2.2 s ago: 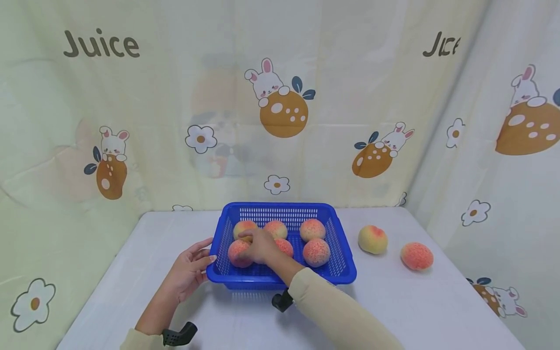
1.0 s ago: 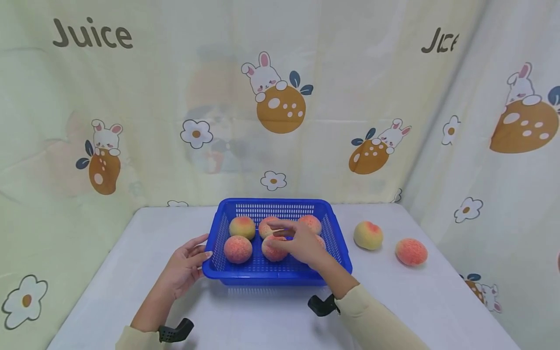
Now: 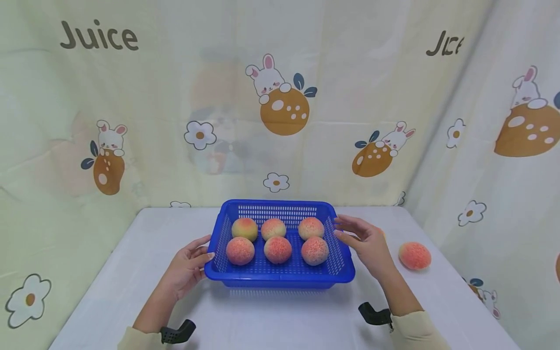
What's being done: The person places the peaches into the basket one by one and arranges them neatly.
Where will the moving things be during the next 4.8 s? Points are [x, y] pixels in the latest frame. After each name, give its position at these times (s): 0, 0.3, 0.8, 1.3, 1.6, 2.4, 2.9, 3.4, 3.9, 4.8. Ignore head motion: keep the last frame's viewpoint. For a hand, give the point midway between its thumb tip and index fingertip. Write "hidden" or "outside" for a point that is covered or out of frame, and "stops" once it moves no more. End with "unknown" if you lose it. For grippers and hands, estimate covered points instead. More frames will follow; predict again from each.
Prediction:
right hand: [344, 222] [363, 220] [380, 221] [380, 221] [379, 223] [377, 227] [376, 227] [375, 230] [372, 230] [370, 225]

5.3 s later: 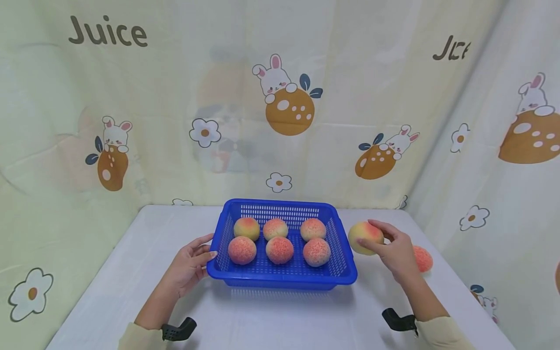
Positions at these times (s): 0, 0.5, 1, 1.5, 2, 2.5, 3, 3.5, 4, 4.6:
yellow peach with red blush: [366, 237] [356, 239] [343, 241] [326, 245] [310, 249] [296, 251] [283, 255] [274, 256] [267, 259] [263, 262]
right hand: [371, 225] [361, 227] [347, 230] [331, 234] [314, 236] [301, 240] [288, 244] [278, 245] [270, 249] [266, 254]

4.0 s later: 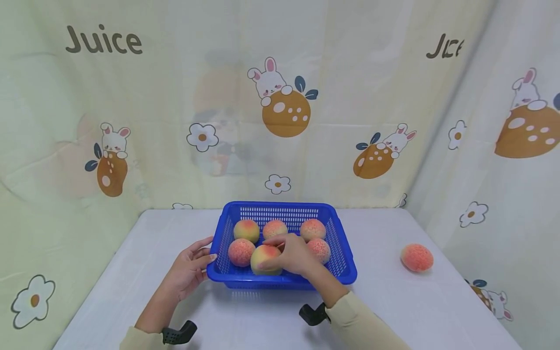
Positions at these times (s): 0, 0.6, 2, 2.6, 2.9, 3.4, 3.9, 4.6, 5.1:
right hand: [270, 251] [265, 255] [306, 246] [354, 237] [379, 235] [412, 235] [424, 237] [423, 242] [421, 244]

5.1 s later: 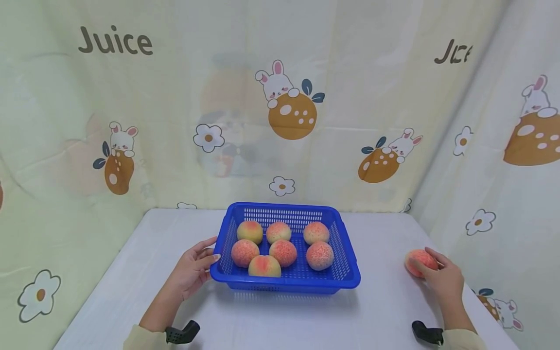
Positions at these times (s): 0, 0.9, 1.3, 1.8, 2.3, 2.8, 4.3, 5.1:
pink-red peach: [421, 263] [421, 264] [421, 264] [421, 263] [409, 266] [398, 264] [370, 252] [338, 251]
right hand: [426, 249] [426, 249] [426, 250] [426, 249] [414, 252] [402, 252] [377, 239] [345, 240]

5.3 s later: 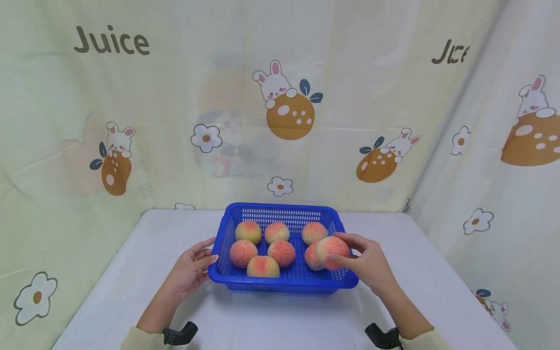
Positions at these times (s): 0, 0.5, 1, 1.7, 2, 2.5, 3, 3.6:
pink-red peach: [333, 253] [320, 256] [310, 259] [304, 264] [304, 266] [303, 267] [298, 270] [298, 270]
right hand: [338, 241] [327, 244] [315, 247] [307, 253] [306, 255] [306, 257] [310, 253] [315, 242]

